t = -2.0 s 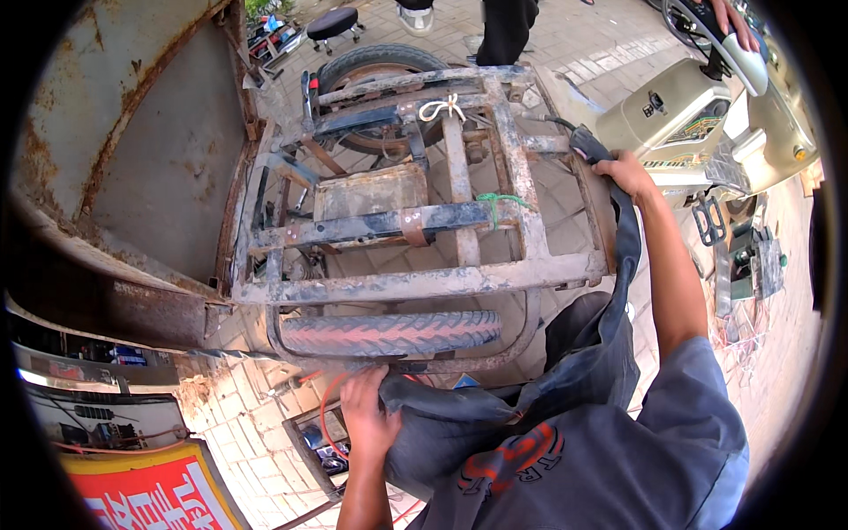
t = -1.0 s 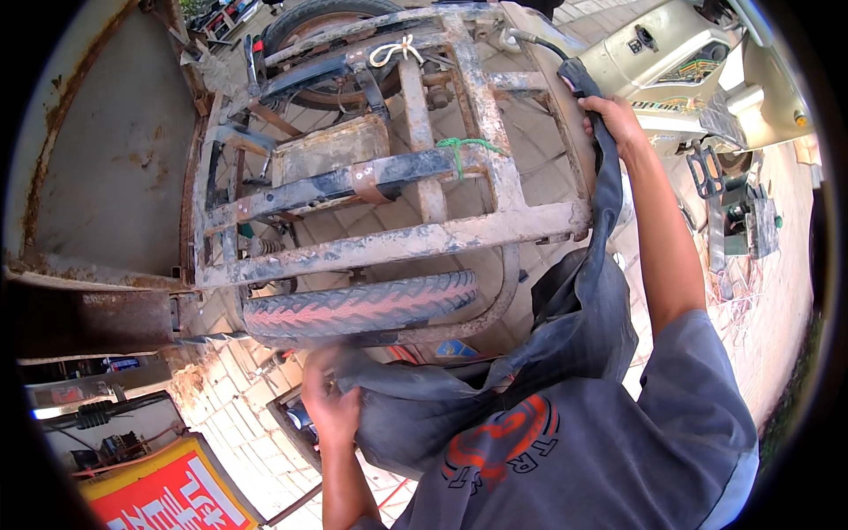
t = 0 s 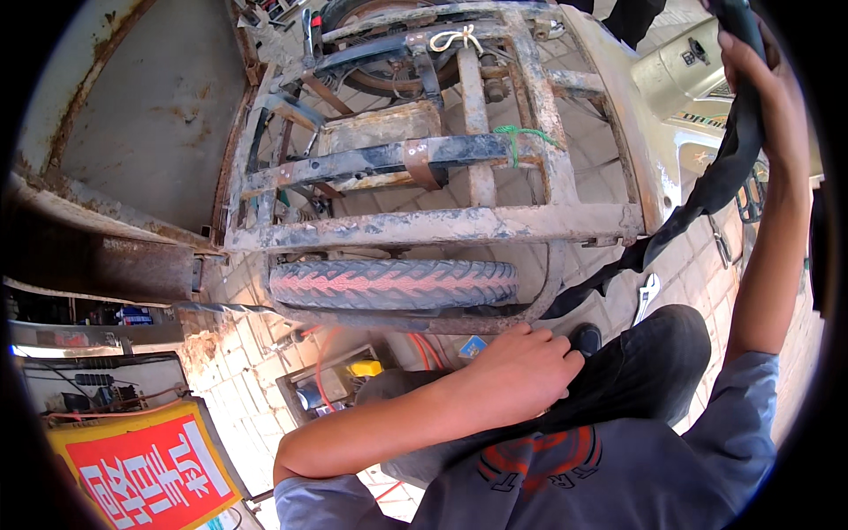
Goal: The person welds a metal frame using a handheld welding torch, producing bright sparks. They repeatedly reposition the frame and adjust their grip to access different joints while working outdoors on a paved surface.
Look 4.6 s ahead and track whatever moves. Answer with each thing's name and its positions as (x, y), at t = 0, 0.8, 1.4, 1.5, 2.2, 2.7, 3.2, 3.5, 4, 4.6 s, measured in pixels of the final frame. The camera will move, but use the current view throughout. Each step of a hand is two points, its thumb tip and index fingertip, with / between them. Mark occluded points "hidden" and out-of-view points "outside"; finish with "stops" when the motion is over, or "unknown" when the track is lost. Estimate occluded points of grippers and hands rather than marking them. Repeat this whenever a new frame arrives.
black welding torch with sleeved cable: (687, 86) (669, 97) (643, 109) (630, 111) (621, 114) (638, 108) (664, 110) (650, 111) stops
left hand: (555, 391)/(557, 367) (595, 361)/(604, 336) (533, 392)/(537, 369) (593, 389)/(595, 367) (609, 343)/(608, 323) (604, 333)/(600, 314) (598, 326)/(599, 304) (599, 324)/(598, 302) (600, 323)/(599, 303) (461, 88)/(446, 88)

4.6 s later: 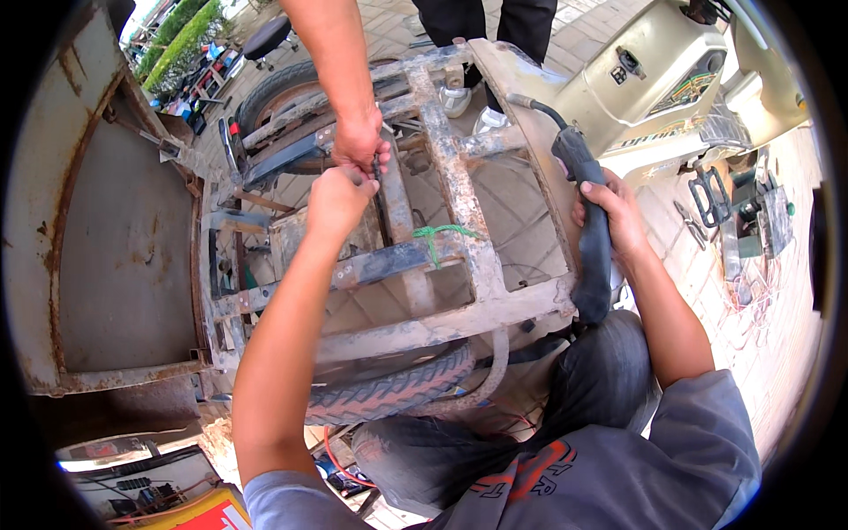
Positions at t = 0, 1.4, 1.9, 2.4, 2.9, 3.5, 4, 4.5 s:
flat black metal strip: (376, 179) (375, 191) (382, 196) (386, 205) (387, 216) (388, 221) (386, 220) (389, 228)
left hand: (377, 185)/(365, 186) (382, 165)/(375, 155) (388, 183)/(385, 173) (392, 189)/(387, 177) (393, 189)/(384, 179) (389, 192)/(384, 180) (386, 201)/(381, 180) (396, 196)/(380, 188)

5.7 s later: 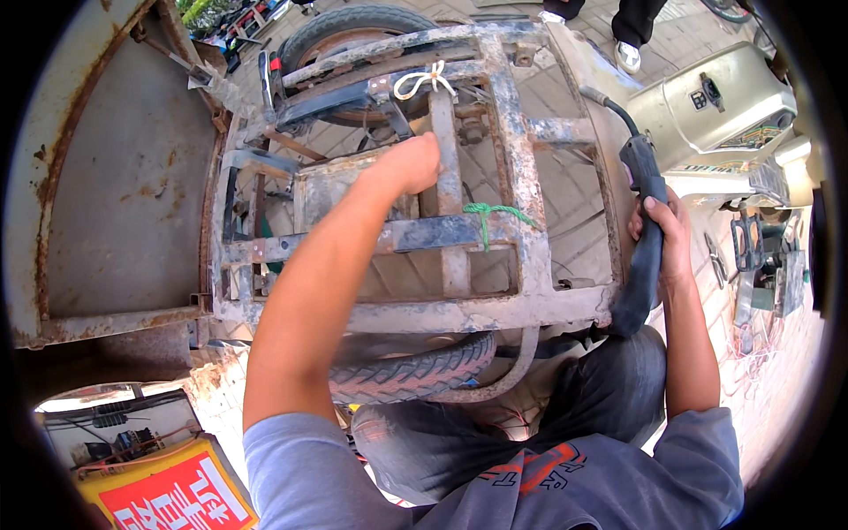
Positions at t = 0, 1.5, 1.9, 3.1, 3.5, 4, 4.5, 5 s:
black welding torch with sleeved cable: (645, 172) (623, 196) (627, 191) (630, 195) (632, 158) (653, 65) (772, 300) (724, 440)
left hand: (441, 169)/(426, 155) (423, 188)/(416, 173) (408, 183)/(429, 166) (448, 166)/(436, 175) (451, 163)/(437, 170) (461, 173)/(439, 167) (455, 183)/(435, 167) (451, 182)/(433, 170)
right hand: (649, 196)/(642, 198) (618, 228)/(624, 224) (621, 220)/(627, 217) (631, 213)/(632, 212) (643, 154)/(635, 179) (658, 54)/(658, 100) (791, 312)/(761, 329) (725, 469)/(718, 438)

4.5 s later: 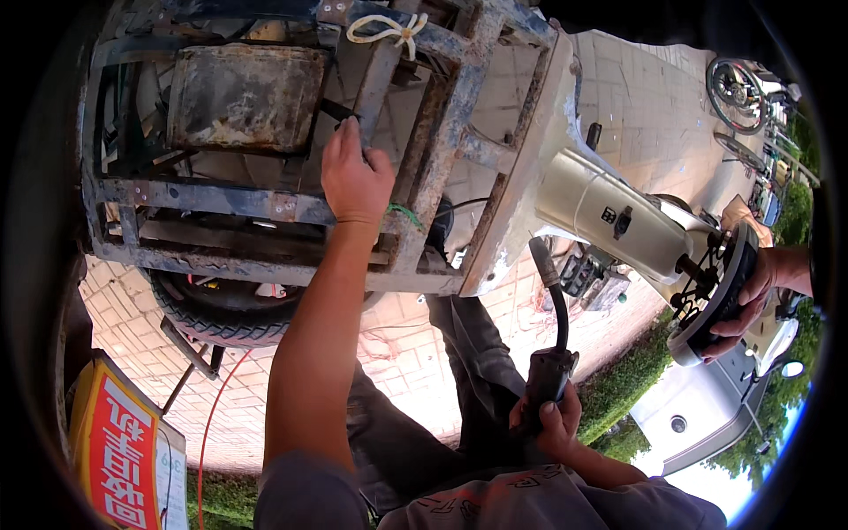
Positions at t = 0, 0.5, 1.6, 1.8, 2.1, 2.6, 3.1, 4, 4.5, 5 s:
black welding torch with sleeved cable: (546, 382) (500, 411) (374, 76) (364, 93) (362, 91) (353, 96) (364, 103) stops
left hand: (365, 148)/(351, 119) (362, 145)/(346, 118) (378, 148)/(357, 117) (379, 147)/(360, 115) (383, 147)/(362, 115) (387, 149)/(367, 121) (382, 145)/(363, 115) (408, 132)/(366, 114) (418, 134)/(369, 116) (414, 130)/(375, 120)
right hand: (547, 402)/(536, 383) (498, 429)/(498, 406) (371, 82)/(406, 73) (357, 95)/(389, 87) (351, 95)/(379, 78) (342, 101)/(367, 97) (333, 103)/(354, 99) (333, 95)/(357, 110) (329, 97)/(351, 105) (332, 95)/(352, 103)

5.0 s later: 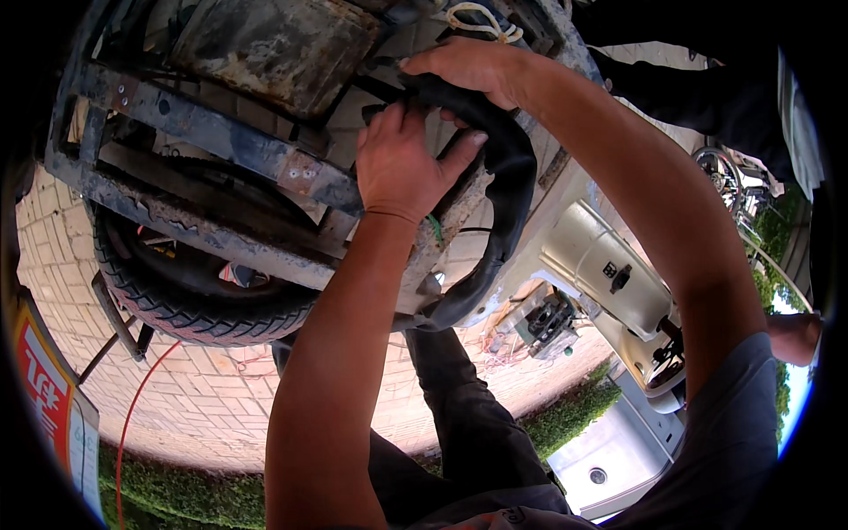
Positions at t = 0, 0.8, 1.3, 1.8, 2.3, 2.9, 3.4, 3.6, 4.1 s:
black welding torch with sleeved cable: (424, 87) (428, 89) (432, 88) (409, 61) (409, 68) (407, 57) (411, 60) (407, 59) (431, 87)
right hand: (399, 66)/(410, 86) (399, 73)/(411, 89) (413, 64)/(421, 77) (406, 75)/(427, 64) (408, 88)/(426, 72) (403, 75)/(423, 63) (409, 77)/(428, 63) (406, 77)/(426, 63) (413, 67)/(428, 75)

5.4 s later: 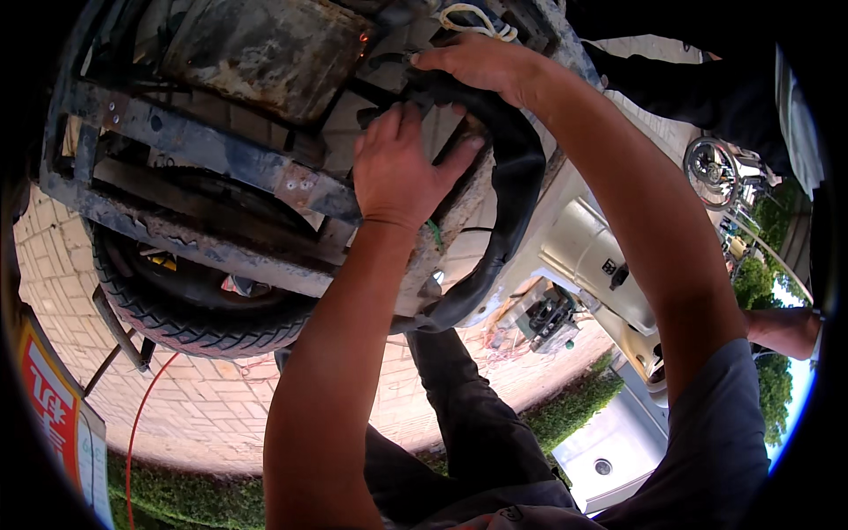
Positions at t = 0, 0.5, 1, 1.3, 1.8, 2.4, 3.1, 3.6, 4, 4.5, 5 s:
black welding torch with sleeved cable: (432, 85) (444, 85) (447, 77) (431, 93) (429, 93) (420, 95) (421, 95) (426, 96) (431, 96) stops
left hand: (467, 140)/(422, 107) (462, 141)/(414, 105) (461, 139)/(419, 107) (456, 135)/(419, 105) (433, 134)/(414, 102) stops
right hand: (410, 62)/(419, 77) (427, 64)/(430, 89) (428, 57)/(430, 66) (409, 72)/(420, 76) (408, 69)/(419, 81) (394, 70)/(404, 83) (399, 74)/(405, 83) (407, 74)/(413, 91) (416, 74)/(421, 91) (417, 67)/(422, 90) (414, 66)/(417, 87)

